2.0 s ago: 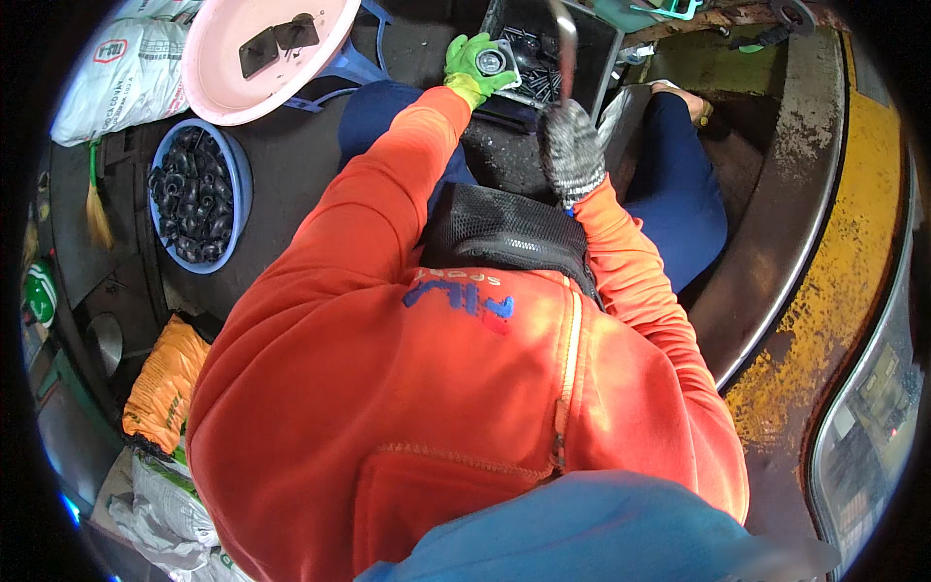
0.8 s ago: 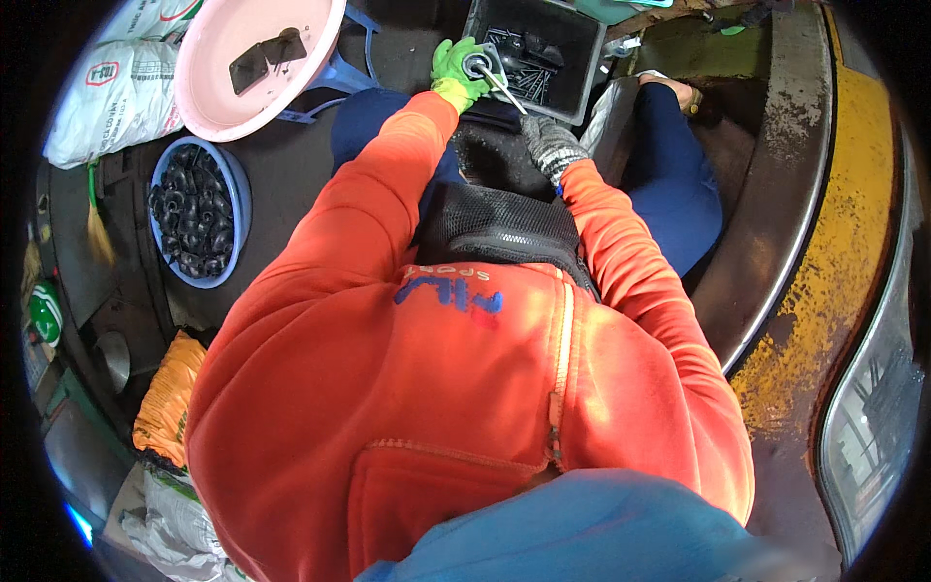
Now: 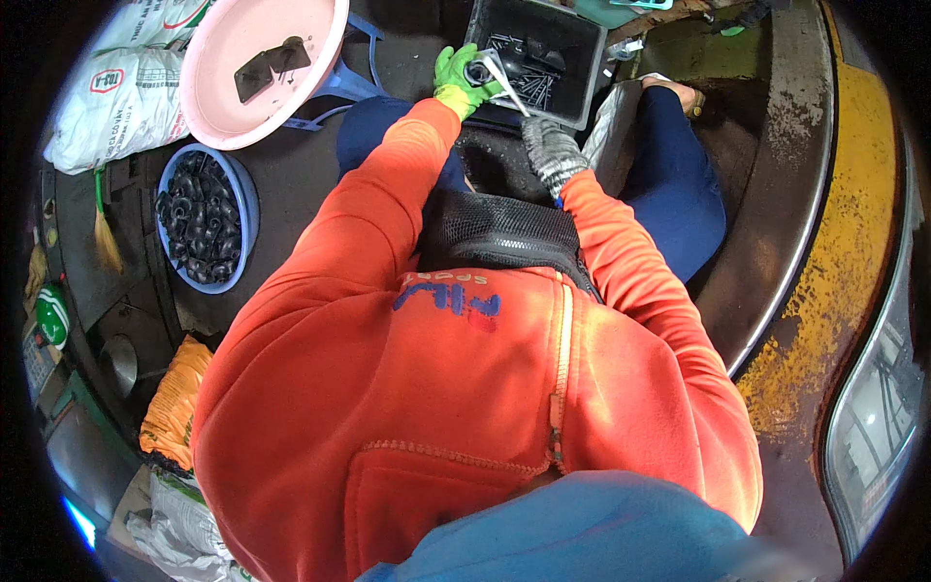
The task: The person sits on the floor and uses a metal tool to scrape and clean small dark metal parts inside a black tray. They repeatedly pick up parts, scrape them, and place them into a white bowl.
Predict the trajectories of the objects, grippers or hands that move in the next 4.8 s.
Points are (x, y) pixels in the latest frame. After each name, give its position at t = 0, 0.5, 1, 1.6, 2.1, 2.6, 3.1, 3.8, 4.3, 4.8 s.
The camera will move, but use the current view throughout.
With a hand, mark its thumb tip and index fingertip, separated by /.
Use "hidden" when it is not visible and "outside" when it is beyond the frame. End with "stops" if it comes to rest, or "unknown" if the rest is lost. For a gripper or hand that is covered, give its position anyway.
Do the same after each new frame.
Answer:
hooked metal tool: (508, 86) (514, 83) (559, 62) (531, 105) (464, 134) (460, 120) (493, 72) (549, 89) (612, 111) (662, 69)
black molded part with metal insert: (482, 70) (481, 72) (466, 45) hidden hidden hidden hidden hidden hidden hidden
yellow sliding machine door with window: (863, 364) (863, 364) (863, 364) (863, 364) (863, 364) (891, 355) hidden hidden hidden hidden
left hand: (499, 90)/(482, 57) (500, 91)/(479, 57) (492, 58)/(466, 33) (514, 48)/(526, 57) (454, 64)/(467, 76) (443, 70)/(457, 63) outside outside/(574, 10) (656, 22)/(665, 35) (674, 76)/(718, 55)
right hand: (526, 126)/(533, 130) (523, 135)/(525, 129) (566, 124)/(561, 120) (575, 160)/(582, 128) (792, 429)/(802, 413) (870, 474)/(882, 453) unknown

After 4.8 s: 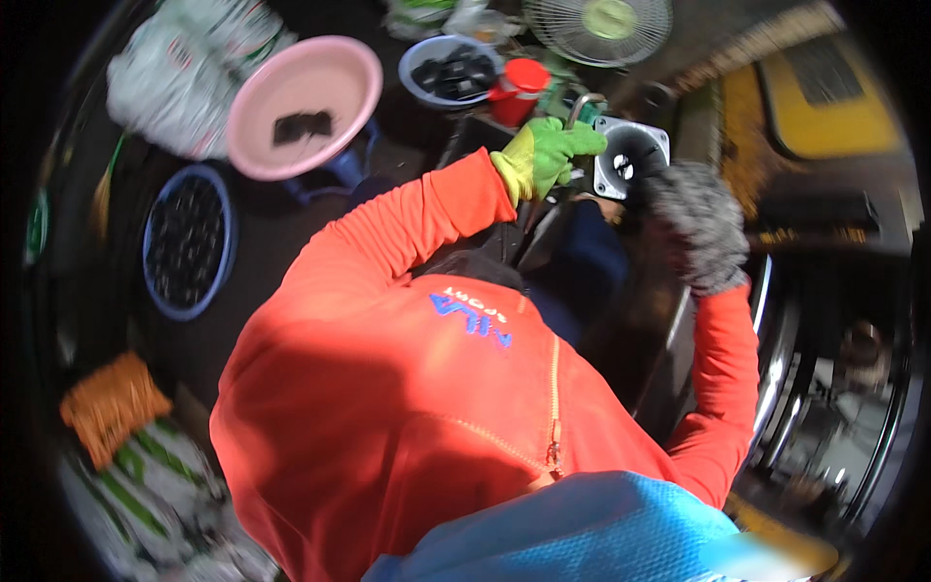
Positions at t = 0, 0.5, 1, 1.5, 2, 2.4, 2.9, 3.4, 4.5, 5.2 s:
hooked metal tool: (560, 157) (299, 123) (455, 173) (451, 211) (438, 212) (427, 214) (425, 218) stops
yellow sliding machine door with window: (812, 138) (823, 150) (814, 161) (817, 212) (814, 287) (809, 302) (807, 308) (717, 391) stops
black horn-shaped part with square flange: (633, 160) (313, 126) stops
left hand: (567, 160)/(594, 145) (304, 129)/(299, 133) (438, 132)/(447, 131) (452, 173)/(453, 178) (438, 174)/(443, 181) (433, 181)/(436, 190) (430, 183)/(432, 191) stops
right hand: (680, 212)/(676, 183) (809, 194)/(800, 189) (802, 227)/(796, 237) (852, 269)/(859, 282) (836, 358)/(854, 370) (828, 407)/(845, 421) (833, 407)/(850, 423) (831, 404)/(847, 419) stops

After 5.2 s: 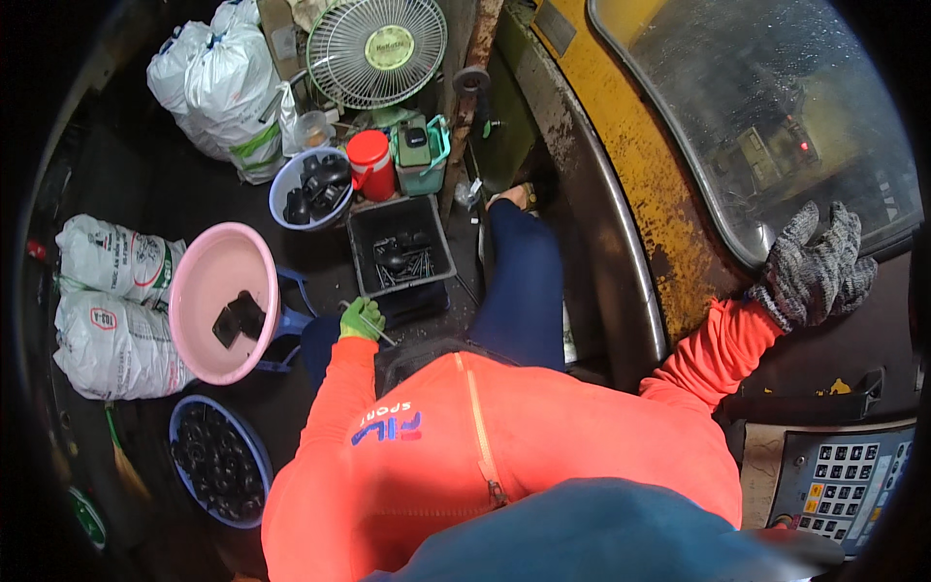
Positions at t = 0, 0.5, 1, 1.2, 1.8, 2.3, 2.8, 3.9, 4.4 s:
hooked metal tool: (374, 327) (390, 301) (431, 226) (444, 228) (429, 233) (427, 234) (437, 225) (387, 274) (385, 267)
black molded part with metal insert: hidden hidden (397, 262) (397, 262) (399, 272) (407, 268) (390, 255) (376, 277) (376, 276)
left hand: (360, 297)/(364, 301) (363, 275)/(370, 269) (393, 269)/(386, 266) (402, 254)/(389, 241) (400, 269)/(383, 256) (413, 282)/(397, 261) (390, 263)/(395, 240) (389, 283)/(371, 265) (390, 285)/(369, 263)
right hand: (817, 208)/(837, 208) (532, 231)/(539, 206) (440, 274)/(438, 275) (438, 268)/(437, 267) (430, 258)/(429, 266) (420, 267)/(424, 276) (435, 251)/(432, 261) (413, 296)/(420, 298) (414, 293)/(417, 288)

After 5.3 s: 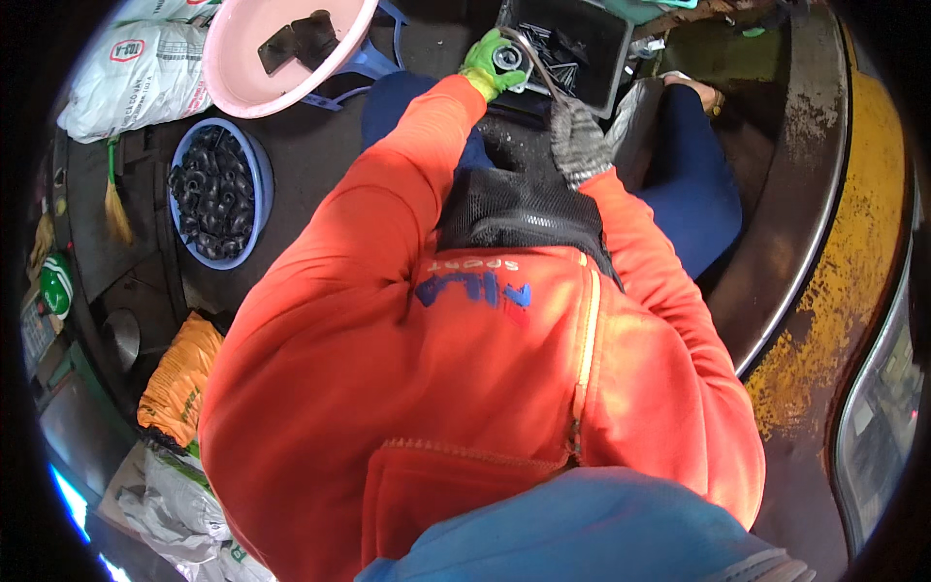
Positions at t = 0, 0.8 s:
right hand: (554, 116)/(554, 110) (559, 95)/(564, 98)

